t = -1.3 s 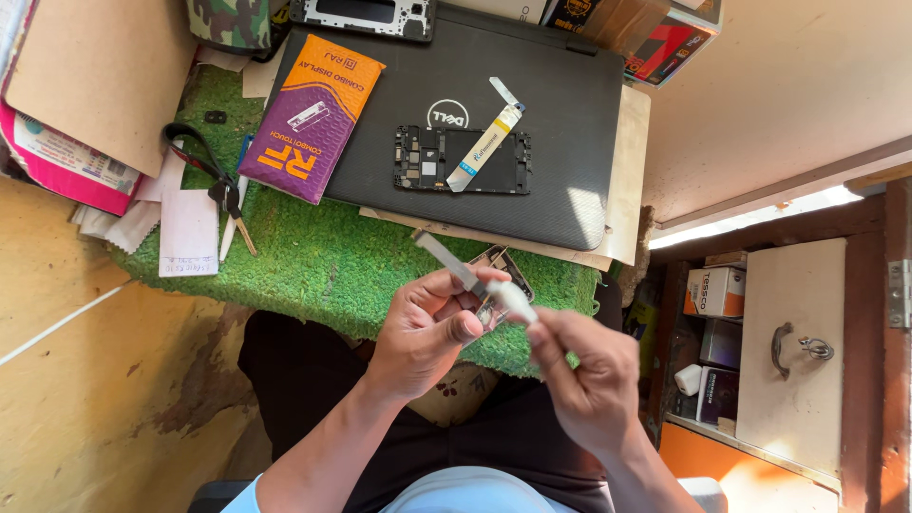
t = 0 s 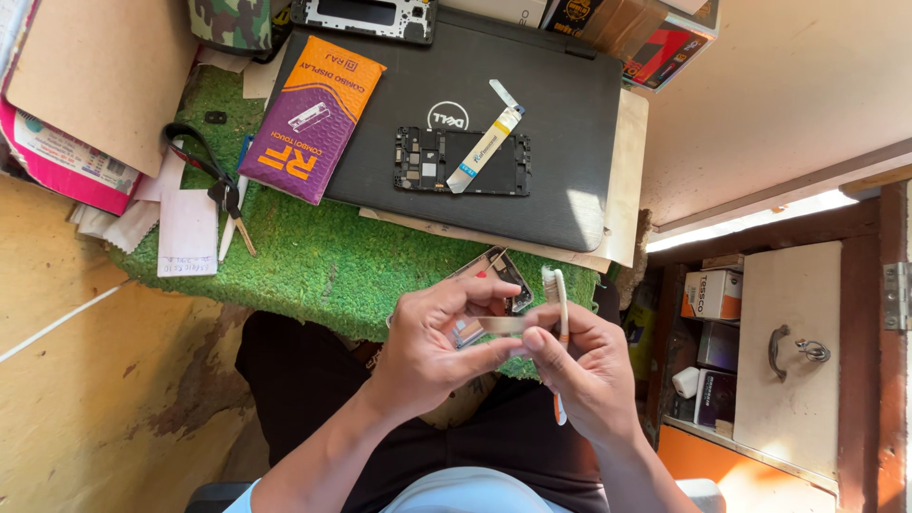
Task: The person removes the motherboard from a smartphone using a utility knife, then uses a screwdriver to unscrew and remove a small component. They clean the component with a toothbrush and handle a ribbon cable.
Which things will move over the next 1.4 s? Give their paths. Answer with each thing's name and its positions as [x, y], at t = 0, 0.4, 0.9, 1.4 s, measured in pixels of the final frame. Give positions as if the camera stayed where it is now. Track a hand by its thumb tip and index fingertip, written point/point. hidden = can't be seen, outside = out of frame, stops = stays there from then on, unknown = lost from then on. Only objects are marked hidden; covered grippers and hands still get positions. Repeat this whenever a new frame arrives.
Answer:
white and orange toothbrush: [561, 342] [561, 346] [556, 356] [595, 326]
small circuit board with ribbon cable: [492, 326] [522, 325] [523, 331] [504, 327]
left hand: [519, 351]/[513, 292] [524, 365]/[522, 291] [517, 374]/[528, 305] [504, 363]/[515, 298]
right hand: [531, 335]/[525, 323] [551, 319]/[537, 322] [549, 332]/[531, 328] [635, 320]/[569, 279]

